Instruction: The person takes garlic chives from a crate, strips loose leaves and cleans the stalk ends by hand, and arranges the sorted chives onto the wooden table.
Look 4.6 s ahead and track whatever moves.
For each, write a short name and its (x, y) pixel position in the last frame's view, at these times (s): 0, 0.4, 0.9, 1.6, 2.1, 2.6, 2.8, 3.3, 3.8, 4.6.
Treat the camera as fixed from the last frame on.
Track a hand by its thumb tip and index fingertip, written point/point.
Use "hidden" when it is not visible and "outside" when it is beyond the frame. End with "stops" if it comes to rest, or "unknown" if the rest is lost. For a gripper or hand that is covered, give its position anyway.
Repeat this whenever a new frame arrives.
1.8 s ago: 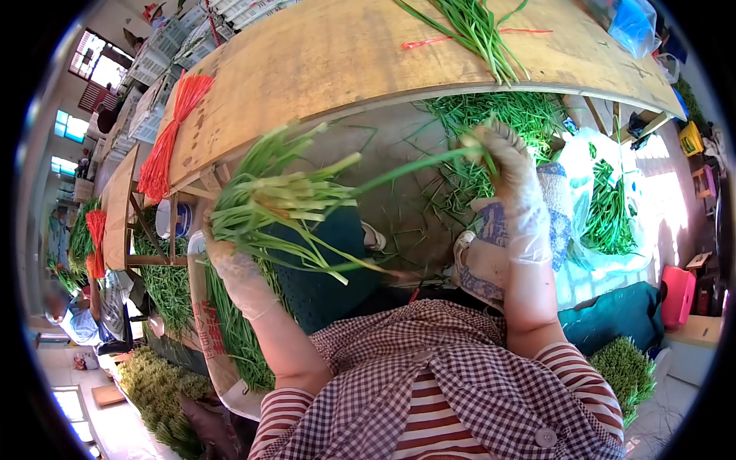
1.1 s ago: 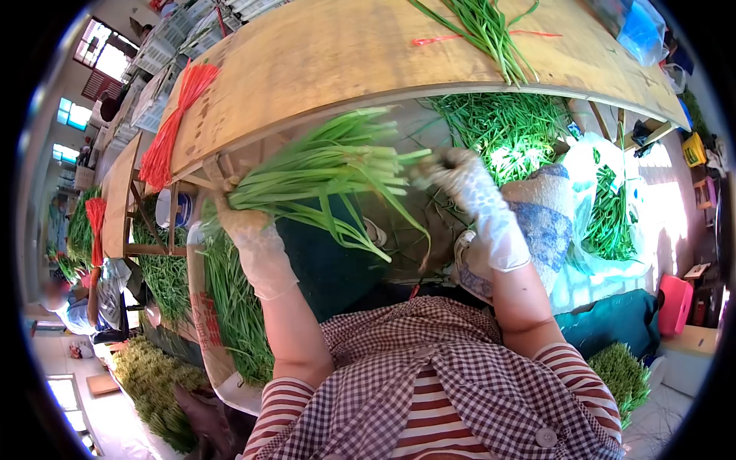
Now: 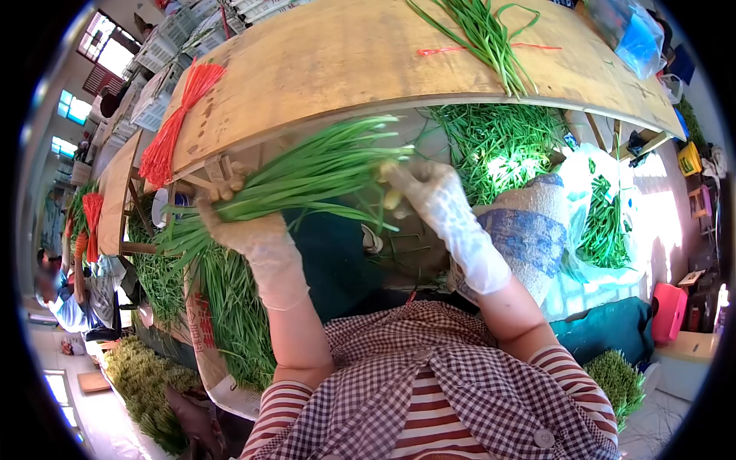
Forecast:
bunch of garlic chives: (299, 176) (288, 173) (307, 179) (304, 185) (302, 194) (306, 198) (283, 193) (296, 207) (297, 206) (323, 200)
left hand: (199, 201)/(219, 200) (194, 208)/(208, 208) (218, 201)/(235, 201) (204, 204)/(220, 209) (201, 208)/(218, 221) (203, 204)/(218, 216) (181, 222)/(196, 233) (188, 225)/(202, 237) (186, 218)/(201, 230) (239, 176)/(259, 168)
right hand: (389, 172)/(390, 178) (468, 141)/(473, 131) (383, 166)/(409, 137) (464, 141)/(459, 129) (387, 204)/(387, 186) (386, 202)/(391, 195) (456, 156)/(457, 155) (411, 202)/(406, 185) (388, 213)/(384, 189) (420, 166)/(406, 163)

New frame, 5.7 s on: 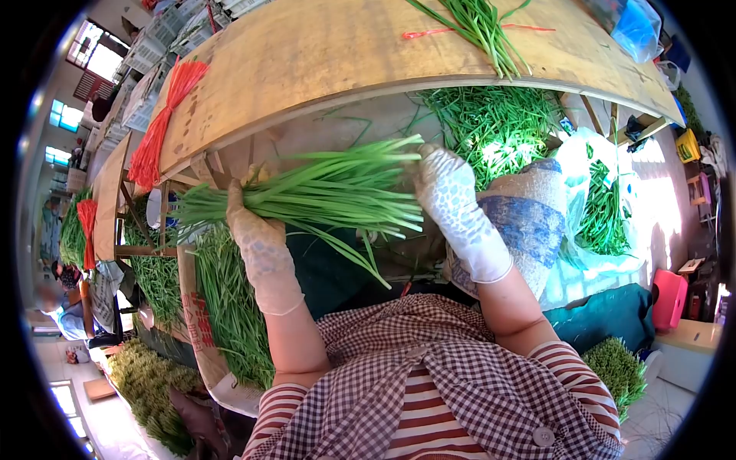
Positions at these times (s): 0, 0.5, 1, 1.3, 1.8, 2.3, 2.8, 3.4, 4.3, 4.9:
bunch of garlic chives: (313, 193) (306, 182) (313, 187) (315, 183) (307, 171) (312, 167) (284, 166) (284, 161) (283, 206) (292, 205)
left hand: (228, 183)/(246, 170) (212, 192)/(228, 173) (225, 190)/(242, 175) (227, 189)/(246, 173) (226, 195)/(239, 179) (226, 191)/(243, 173) (209, 207)/(219, 189) (206, 202)/(215, 180) (203, 213)/(208, 210) (192, 219)/(207, 232)
right hand: (414, 159)/(419, 153) (401, 178)/(400, 166) (383, 184)/(384, 174) (399, 169)/(397, 167) (378, 171)/(397, 137) (382, 172)/(384, 164) (484, 144)/(485, 132) (361, 218)/(363, 214) (484, 146)/(477, 132) (368, 196)/(367, 183)

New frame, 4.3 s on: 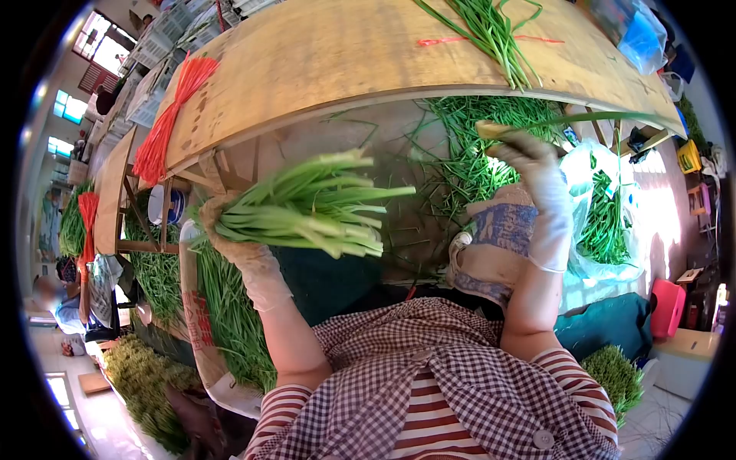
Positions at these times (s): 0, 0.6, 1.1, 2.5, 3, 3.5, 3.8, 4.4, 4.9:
bunch of garlic chives: (293, 207) (304, 206) (303, 204) (291, 235) (293, 255) (278, 239) (275, 231) (243, 227) (265, 178)
left hand: (211, 211)/(217, 208) (202, 217)/(217, 230) (215, 214)/(223, 224) (199, 225)/(211, 243) (208, 230)/(197, 235) (185, 230)/(188, 248) (170, 240)/(187, 249) (150, 175)/(166, 193) (148, 133)/(172, 111)
right hand: (495, 155)/(489, 141) (383, 201)/(382, 187) (441, 146)/(441, 121) (449, 168)/(443, 154) (413, 189)/(406, 178) (432, 188)/(434, 182) (420, 217)/(411, 210) (371, 316)/(317, 229) (423, 207)/(425, 193)

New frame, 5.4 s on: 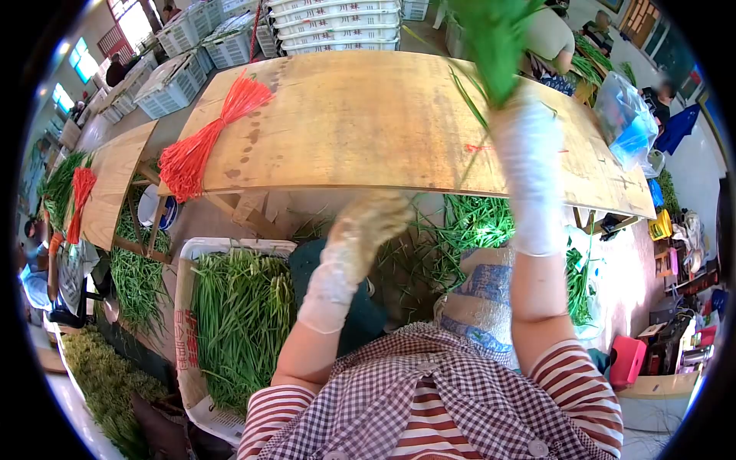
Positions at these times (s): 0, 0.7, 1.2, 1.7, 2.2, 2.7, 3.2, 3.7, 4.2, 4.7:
bunch of garlic chives: (495, 46) (362, 167) (363, 165) (378, 163) (369, 176) (382, 161) (381, 159) (375, 158) (377, 159) (369, 161)
left hand: (362, 205)/(391, 198) (386, 211)/(405, 203) (400, 214)/(402, 197) (408, 199)/(410, 193) (371, 231)/(383, 213) (378, 205)/(397, 189) (373, 210)/(395, 191) (392, 206)/(399, 204) (399, 204)/(398, 201) (378, 205)/(378, 202)
right hand: (502, 106)/(512, 106) (446, 210)/(444, 189) (500, 175)/(500, 160) (419, 215)/(438, 176) (423, 218)/(432, 192) (448, 189)/(455, 171) (410, 243)/(412, 227) (425, 223)/(424, 221) (421, 221)/(424, 216) (443, 299)/(452, 294)

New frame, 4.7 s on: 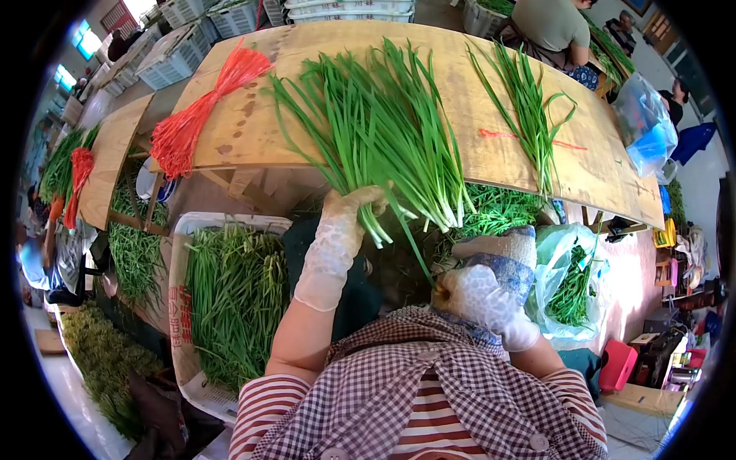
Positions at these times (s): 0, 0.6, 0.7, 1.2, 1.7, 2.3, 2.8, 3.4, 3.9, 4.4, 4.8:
bunch of garlic chives: (370, 140) (374, 146) (368, 142) (372, 137) (385, 137) (464, 63) (391, 136) (389, 185) (406, 157) (416, 172) (415, 168)
left hand: (378, 190)/(378, 186) (377, 205)/(373, 194) (371, 205)/(362, 192) (361, 186)/(365, 182) (426, 213)/(425, 194) (421, 123)/(418, 109) (430, 200)/(437, 196) (339, 249)/(329, 232) (358, 257)/(341, 238) (427, 266)/(425, 246) (422, 224)/(434, 228)
right hand: (442, 295)/(452, 290) (390, 219)/(380, 216) (389, 224)/(382, 224) (486, 216)/(494, 206) (419, 232)/(429, 201) (398, 126)/(403, 99) (439, 212)/(464, 168) (466, 241)/(464, 219) (434, 246)/(440, 198) (473, 193)/(480, 177) (509, 265)/(524, 248)

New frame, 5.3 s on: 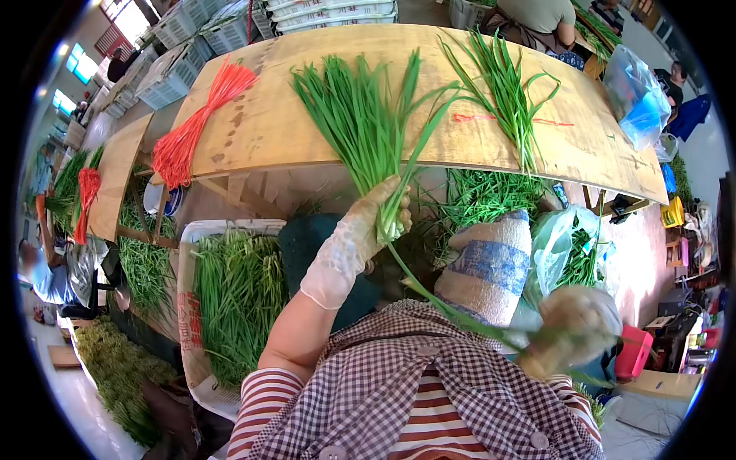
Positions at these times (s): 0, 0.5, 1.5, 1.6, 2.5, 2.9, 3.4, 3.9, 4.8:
bunch of garlic chives: (366, 138) (367, 132) (359, 136) (358, 134) (346, 132) (337, 137) (343, 146) (360, 152) (360, 34)
left hand: (394, 178)/(403, 189) (398, 187)/(409, 191) (407, 180)/(407, 183) (409, 180)/(408, 181) (391, 179)/(394, 180) (377, 188)/(389, 179) (395, 192)/(408, 186) (388, 214)/(405, 202) (378, 107)/(383, 96)
right hand: (513, 324)/(510, 310) (392, 247)/(381, 222) (409, 244)/(420, 231) (397, 245)/(410, 237) (463, 322)/(449, 308) (665, 186)/(650, 171) (416, 233)/(416, 226) (379, 179)/(394, 155) (348, 95)/(368, 71)

